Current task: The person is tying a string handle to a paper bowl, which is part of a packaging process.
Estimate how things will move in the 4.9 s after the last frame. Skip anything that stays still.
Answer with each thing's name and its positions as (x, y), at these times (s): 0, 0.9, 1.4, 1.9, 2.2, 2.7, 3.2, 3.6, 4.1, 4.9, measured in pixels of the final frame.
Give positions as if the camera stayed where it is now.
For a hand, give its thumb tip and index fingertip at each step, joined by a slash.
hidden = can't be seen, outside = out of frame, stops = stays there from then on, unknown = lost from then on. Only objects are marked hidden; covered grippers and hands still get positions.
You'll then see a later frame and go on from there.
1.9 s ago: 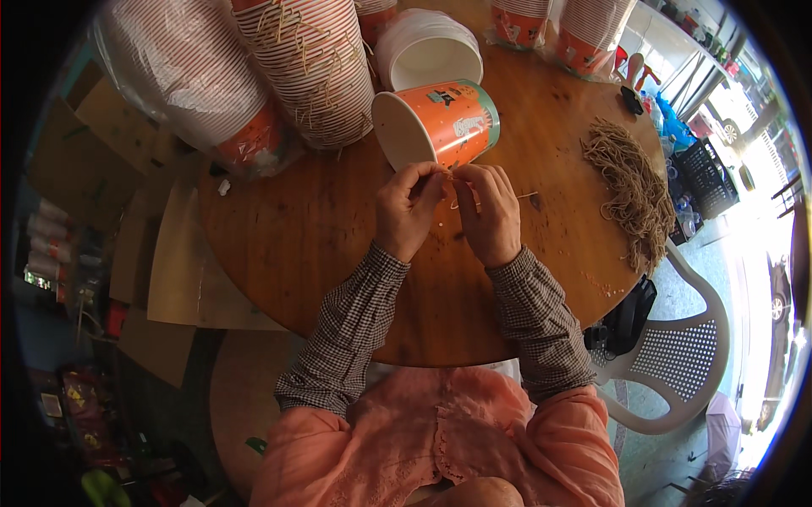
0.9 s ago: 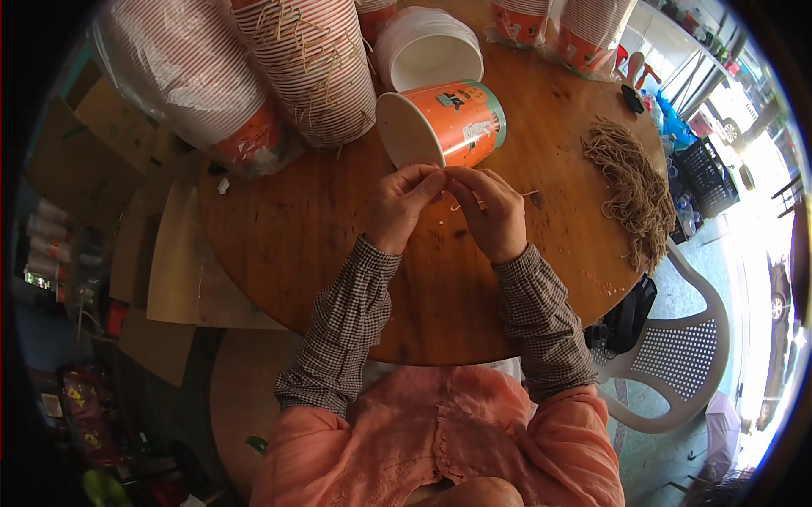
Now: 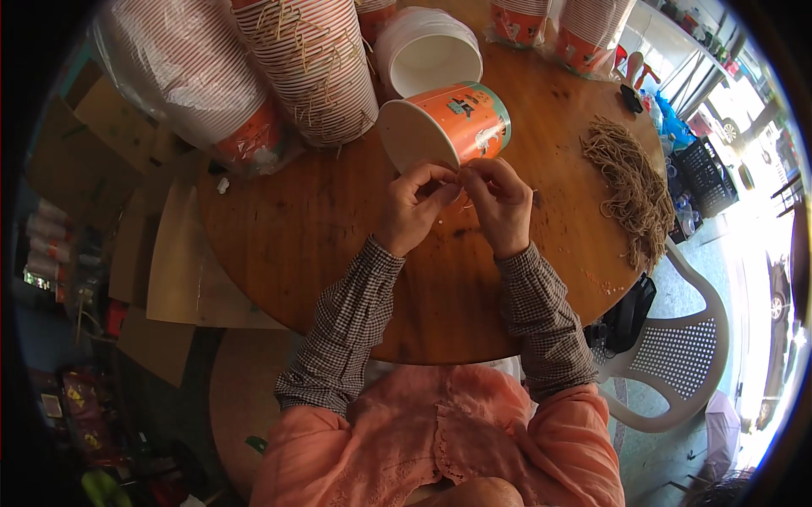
orange printed paper bowl: (445, 127) (444, 136) (446, 129) (439, 127) (443, 127) (443, 131) (433, 130) (441, 132) (493, 139) (418, 280)
piece of tan twine: (462, 198) (461, 168) (466, 174) (442, 210) (430, 193) (420, 220) (427, 221) (420, 223) (429, 228) (525, 244)
left hand: (456, 185)/(458, 179) (419, 162)/(419, 164) (434, 172)/(428, 151) (434, 175)/(445, 184) (421, 171)/(433, 175) (428, 170)/(434, 189) (434, 177)/(434, 169) (448, 181)/(447, 179) (459, 195)/(460, 188) (354, 243)/(350, 251)
right hand: (470, 171)/(468, 167) (479, 166)/(476, 170) (476, 167)/(473, 168) (454, 184)/(451, 180) (435, 200)/(438, 185) (407, 277)/(398, 264) (419, 258)/(408, 244) (416, 270)/(404, 258) (421, 279)/(409, 271) (671, 244)/(657, 226)

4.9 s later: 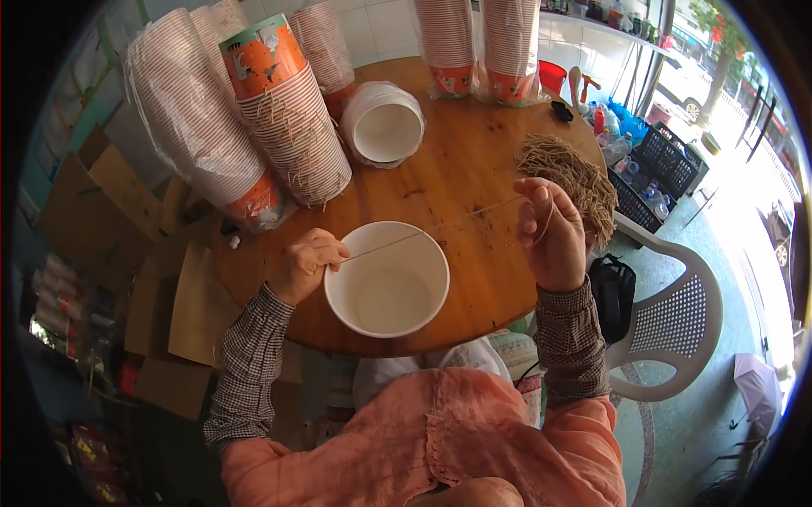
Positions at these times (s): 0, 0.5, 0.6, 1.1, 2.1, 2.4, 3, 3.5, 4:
orange printed paper bowl: (387, 279) (373, 257) (365, 259) (362, 261) (368, 252) (373, 264) (367, 279) (371, 280) (392, 275)
piece of tan twine: (444, 224) (412, 262) (402, 272) (402, 285) (403, 208) (406, 216) (394, 231) (402, 230) (388, 270)
left hand: (337, 257)/(335, 262) (364, 252)/(368, 237) (385, 272)/(386, 261) (396, 285)/(400, 305) (401, 283)/(394, 264) (382, 287)/(382, 272) (371, 296)/(374, 273) (379, 306)/(380, 294) (396, 314)/(392, 308)
right hand: (550, 188)/(533, 179) (438, 268)/(433, 256) (428, 279)/(424, 265) (425, 294)/(415, 278) (473, 215)/(472, 213) (421, 276)/(422, 271) (404, 289)/(409, 284) (422, 299)/(420, 288) (403, 271)/(402, 262)

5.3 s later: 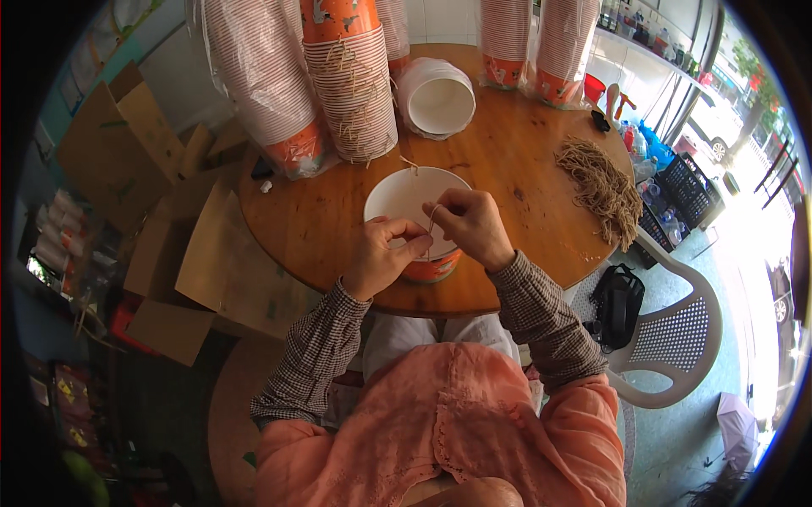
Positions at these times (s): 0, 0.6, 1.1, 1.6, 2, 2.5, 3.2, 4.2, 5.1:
orange printed paper bowl: (419, 221) (431, 220) (436, 219) (438, 220) (447, 222) stops
piece of tan twine: (430, 222) (420, 207) (434, 214) (436, 223) (441, 208) (448, 217) (450, 218) (449, 215) (442, 218)
left hand: (429, 238)/(425, 239) (431, 238)/(433, 240) (442, 240)/(440, 240) (426, 221)/(429, 224) (440, 228)/(448, 226) (434, 219)/(442, 218) (437, 221)/(436, 215) (438, 229)/(444, 223) (428, 220)/(438, 222)
right hand: (432, 207)/(439, 214) (470, 228)/(468, 215) (464, 229)/(465, 225) (468, 235)/(467, 227) (448, 221)/(443, 211) (453, 227)/(451, 220) (458, 232)/(462, 227) (458, 232)/(460, 226) (447, 238)/(451, 220)

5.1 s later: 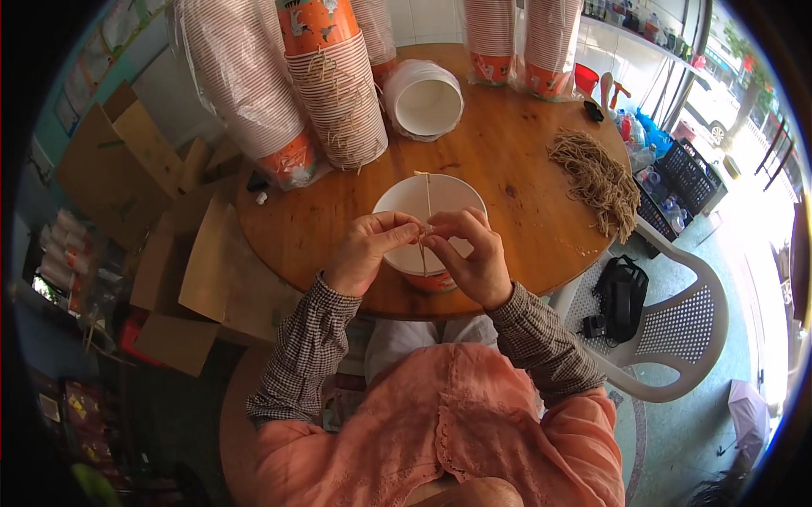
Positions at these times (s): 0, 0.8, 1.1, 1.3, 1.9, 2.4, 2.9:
left hand: (412, 224)/(423, 226) (430, 236)/(426, 228) (416, 237)/(414, 232) (414, 245)/(411, 239) (419, 260)/(416, 259) (429, 230)/(431, 227) (425, 236)/(427, 232)
right hand: (432, 242)/(435, 224) (439, 233)/(437, 227) (444, 236)/(441, 229) (445, 236)/(444, 228) (454, 219)/(456, 212) (437, 217)/(435, 211) (437, 228)/(430, 215)

